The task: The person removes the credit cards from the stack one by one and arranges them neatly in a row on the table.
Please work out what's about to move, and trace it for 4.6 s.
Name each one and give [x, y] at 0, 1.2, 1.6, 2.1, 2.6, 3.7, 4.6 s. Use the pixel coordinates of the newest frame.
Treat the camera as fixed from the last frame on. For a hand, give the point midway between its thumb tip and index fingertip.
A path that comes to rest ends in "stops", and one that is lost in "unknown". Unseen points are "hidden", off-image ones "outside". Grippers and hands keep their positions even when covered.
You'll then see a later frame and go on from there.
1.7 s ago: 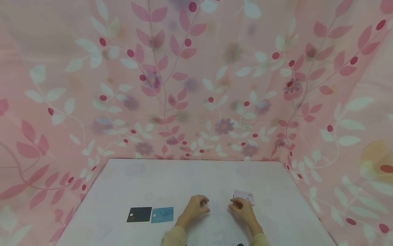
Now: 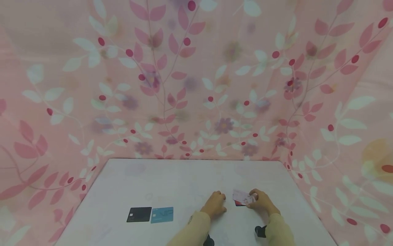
pale pink floral card: [243, 198] [237, 201] [235, 201] [233, 201] [224, 208] [204, 214] [191, 213]
left hand: [224, 207] [227, 205] [225, 205] [224, 205] [216, 210] [195, 216] [184, 215]
right hand: [248, 202] [245, 207] [241, 207] [237, 206] [231, 212] [208, 215] [196, 215]

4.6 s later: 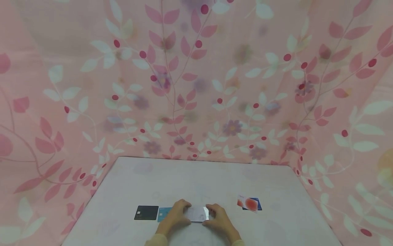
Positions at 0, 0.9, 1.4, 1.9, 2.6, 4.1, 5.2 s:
left hand: [190, 216] [186, 216] [185, 216] [185, 215] [187, 216] [181, 217] [182, 217]

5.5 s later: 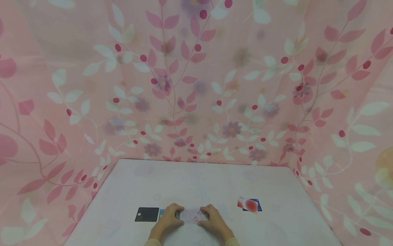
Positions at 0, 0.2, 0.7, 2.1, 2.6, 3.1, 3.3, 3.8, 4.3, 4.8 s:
left hand: [183, 218] [182, 218] [182, 218] [183, 218] [183, 215] [201, 211] [210, 210] [221, 207] [229, 204] [230, 207]
right hand: [197, 218] [197, 218] [197, 218] [198, 217] [203, 216] [216, 215] [225, 214] [242, 212] [250, 209] [251, 209]

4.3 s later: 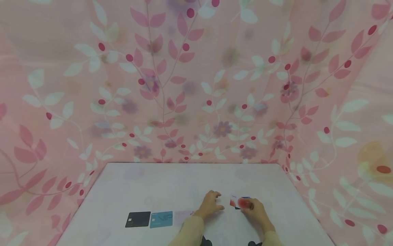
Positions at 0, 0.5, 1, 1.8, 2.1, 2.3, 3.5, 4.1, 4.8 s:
white card with red circles: [239, 202] [240, 202] [240, 202] [239, 203] [239, 203] [239, 204] [228, 216] [222, 217] [220, 215]
left hand: [221, 203] [222, 207] [223, 208] [223, 208] [223, 207] [223, 208] [220, 216] [213, 219] [211, 218]
right hand: [242, 207] [243, 207] [243, 206] [244, 206] [244, 207] [245, 209] [233, 221] [226, 220] [224, 218]

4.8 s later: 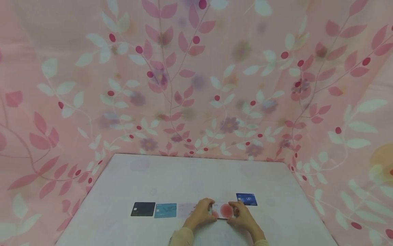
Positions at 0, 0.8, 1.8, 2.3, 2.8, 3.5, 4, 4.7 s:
white card with red circles: [223, 210] [218, 209] [213, 208] [211, 208] [209, 208] [210, 209] stops
left hand: [214, 213] [210, 211] [205, 211] [203, 211] stops
right hand: [227, 214] [222, 211] [217, 211] [215, 211] stops

